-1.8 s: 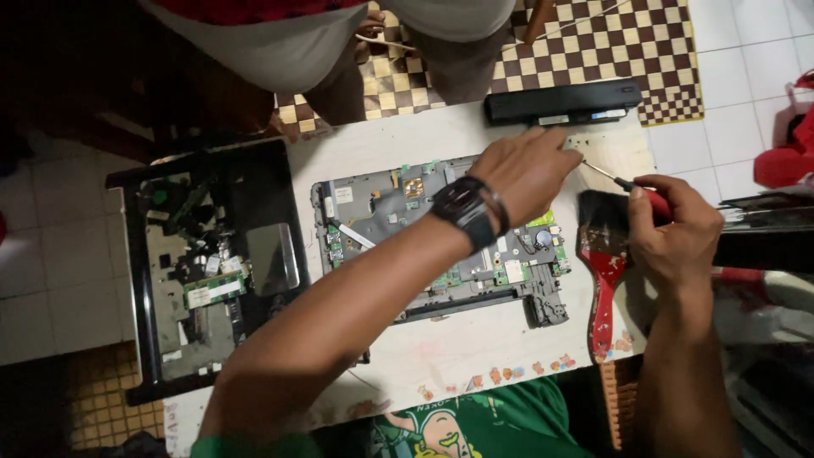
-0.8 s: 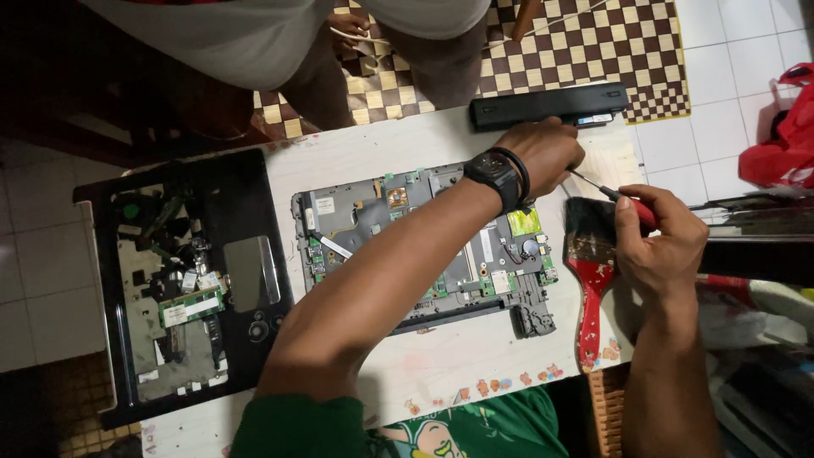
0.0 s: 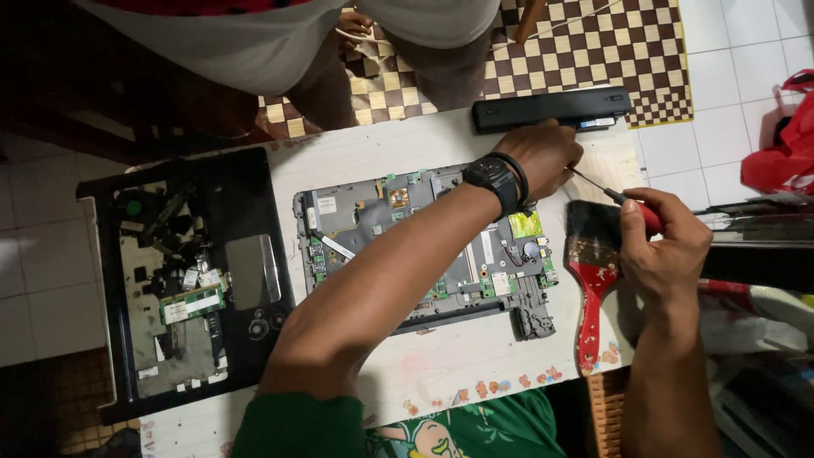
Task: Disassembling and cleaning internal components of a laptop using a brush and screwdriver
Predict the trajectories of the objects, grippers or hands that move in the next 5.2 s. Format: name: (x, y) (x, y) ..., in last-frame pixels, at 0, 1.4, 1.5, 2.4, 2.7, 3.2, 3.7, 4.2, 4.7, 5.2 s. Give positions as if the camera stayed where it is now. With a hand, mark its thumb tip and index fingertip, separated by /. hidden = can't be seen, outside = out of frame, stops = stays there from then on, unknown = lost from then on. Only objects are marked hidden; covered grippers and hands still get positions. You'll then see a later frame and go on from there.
red-handled screwdriver: (621, 200) (589, 241) (577, 261) (485, 384) (488, 379) (483, 379) (435, 393) (422, 399) (425, 399) (430, 397)
left hand: (570, 172)/(569, 168) (468, 202)/(464, 164) (425, 217)/(418, 177) (412, 404)/(412, 385) (415, 399)/(416, 386) (409, 400)/(414, 387) (365, 378)/(385, 370) (356, 369)/(379, 366) (362, 377)/(383, 376) (366, 379)/(389, 377)
right hand: (633, 203)/(628, 192) (614, 246)/(605, 231) (596, 268)/(591, 249) (516, 381)/(496, 363) (512, 375)/(495, 362) (513, 372)/(496, 361) (455, 415)/(444, 381) (427, 427)/(418, 391) (432, 421)/(429, 395) (439, 415)/(427, 381)

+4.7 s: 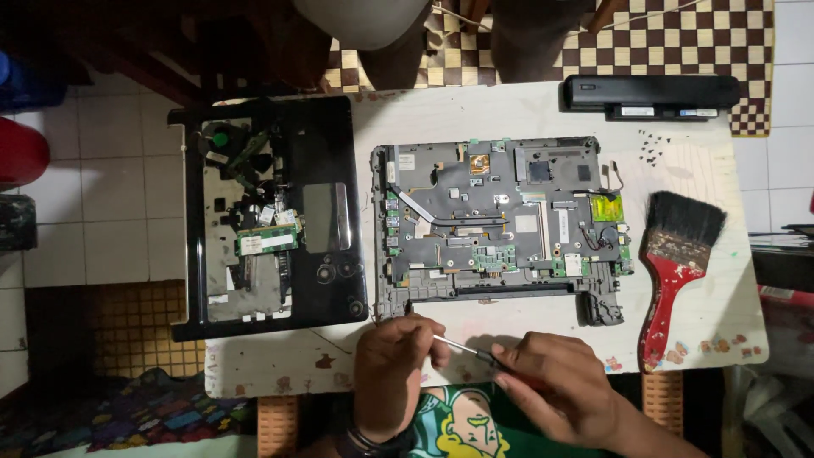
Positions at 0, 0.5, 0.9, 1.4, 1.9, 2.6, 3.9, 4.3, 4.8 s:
red-handled screwdriver: (491, 359) (498, 356) (492, 352) (491, 344) (494, 349) (508, 344) (712, 187) stops
left hand: (428, 328)/(443, 333) (436, 329)/(453, 333) (435, 325)/(450, 325) (431, 319)/(446, 319) (435, 326)/(447, 325) (456, 327)/(462, 316) (428, 310)/(397, 277) (430, 311)/(394, 271) (428, 303)/(383, 263)
right hand: (499, 380)/(498, 354) (508, 375)/(497, 341) (501, 374)/(490, 342) (506, 362)/(487, 330) (506, 366)/(485, 336) (524, 363)/(501, 334) (709, 193)/(714, 176) (723, 194)/(722, 173) (731, 189)/(741, 167)

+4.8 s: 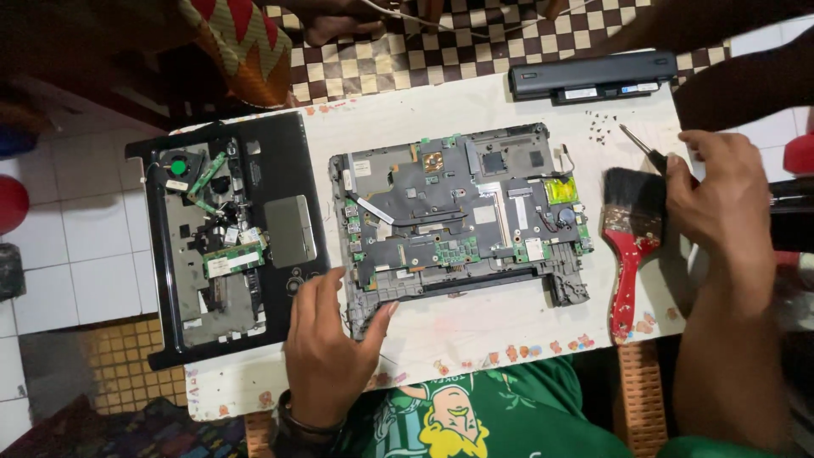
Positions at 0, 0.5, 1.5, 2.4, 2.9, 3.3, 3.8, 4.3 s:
laptop motherboard: (457, 209) (454, 211) (453, 206) (435, 157) (430, 160) (426, 155) (431, 161) (426, 169)
red-handled paintbrush: (631, 240) (631, 240) (631, 240) (630, 240) (684, 188) (493, 205) (425, 247) (497, 169)
left hand: (389, 304)/(340, 270) (362, 261)/(341, 223) (316, 223)/(318, 200) (300, 195)/(309, 219) (300, 201)/(313, 213) (297, 211)/(311, 242) (311, 217)/(334, 182) (304, 211)/(306, 255)
right hand: (676, 158)/(683, 136) (577, 199)/(584, 172) (585, 202)/(605, 163) (613, 282)/(646, 288) (704, 274)/(704, 234) (545, 305)/(530, 253) (501, 310)/(471, 251) (529, 276)/(504, 229)

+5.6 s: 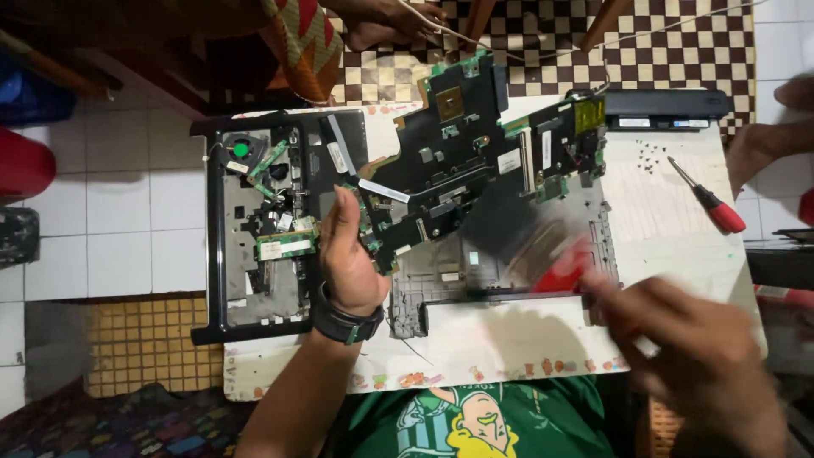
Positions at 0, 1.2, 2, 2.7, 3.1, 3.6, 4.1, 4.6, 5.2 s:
laptop motherboard: (464, 159) (471, 164) (460, 156) (473, 167) (477, 169) (480, 168) (476, 168) (485, 173) (496, 185)
red-handled paintbrush: (549, 257) (602, 237) (581, 272) (631, 197) (617, 188) (540, 229) (547, 200) (586, 155) (510, 188)
left hand: (341, 194)/(371, 194) (338, 203)/(355, 194) (329, 195)/(345, 184) (341, 207)/(353, 196) (349, 206)/(358, 209) (355, 202)/(362, 241) (356, 202)/(361, 245) (363, 209)/(380, 217) (373, 206)/(395, 213)
right hand: (612, 321)/(587, 276) (650, 304)/(652, 261) (632, 328)/(632, 274) (668, 257)/(689, 214) (644, 254)/(658, 210) (588, 306)/(588, 248) (582, 275)/(587, 223) (590, 245)/(602, 194) (556, 251)/(559, 199)

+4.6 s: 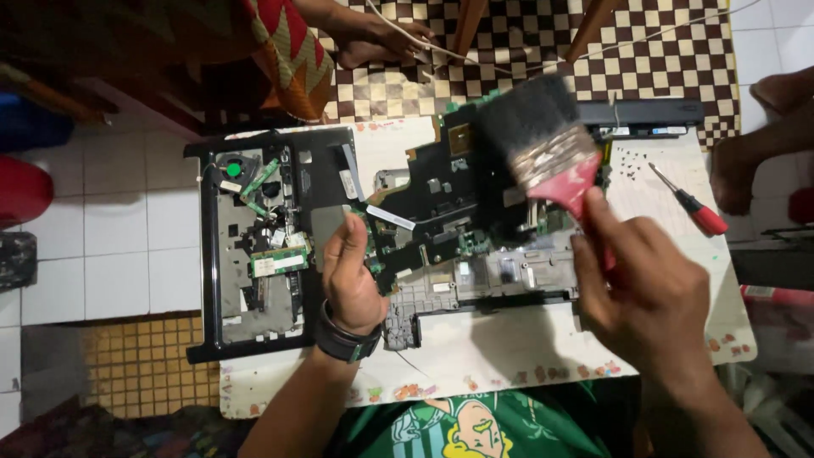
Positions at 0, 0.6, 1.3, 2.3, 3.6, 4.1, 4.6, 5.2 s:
laptop motherboard: (468, 187) (478, 199) (466, 183) (467, 186) (438, 175) (456, 179) (475, 180) (545, 166)
red-handled paintbrush: (560, 168) (490, 201) (461, 251) (460, 299) (513, 274) (545, 203) (506, 247) (714, 135)
left hand: (351, 225)/(368, 233) (361, 223)/(383, 228) (349, 223)/(367, 214) (355, 224)/(376, 238) (324, 226)/(327, 206) (321, 220)/(339, 205) (351, 211)/(375, 189) (434, 274)/(409, 212)
right hand: (569, 254)/(576, 205) (537, 261)/(535, 211) (512, 309)/(502, 272) (535, 332)/(507, 291) (573, 330)/(555, 283) (551, 250)/(568, 239) (536, 226)/(531, 217) (571, 226)/(599, 230)

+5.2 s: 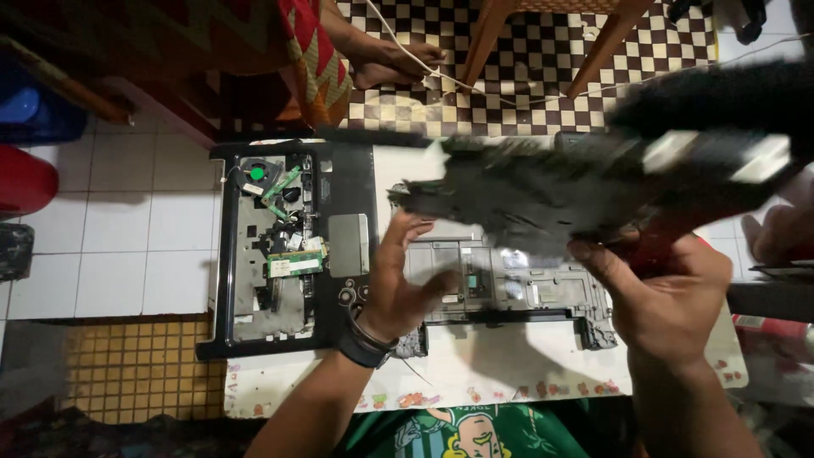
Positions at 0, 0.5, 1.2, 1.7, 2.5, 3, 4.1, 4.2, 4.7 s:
laptop motherboard: (560, 184) (521, 178) (466, 206) (461, 222) (484, 246) (490, 249) (487, 249) (489, 248) (479, 253)
red-handled paintbrush: (712, 165) (615, 178) (617, 198) (613, 232) (592, 311) (604, 276) (566, 327) (566, 256) (571, 209)
left hand: (452, 278)/(429, 220) (476, 280)/(473, 252) (469, 283)/(421, 286) (468, 287)/(448, 282) (476, 308)/(433, 311) (479, 316)/(421, 306) (474, 315)/(464, 312) (477, 313)/(458, 310) (475, 304)/(427, 305)
right hand: (580, 242)/(605, 247) (541, 246)/(555, 250) (570, 272)/(569, 234) (658, 334)/(664, 267) (697, 382)/(680, 338) (690, 343)/(685, 320) (604, 326)/(580, 294) (589, 275)/(578, 253) (582, 250)/(581, 231)

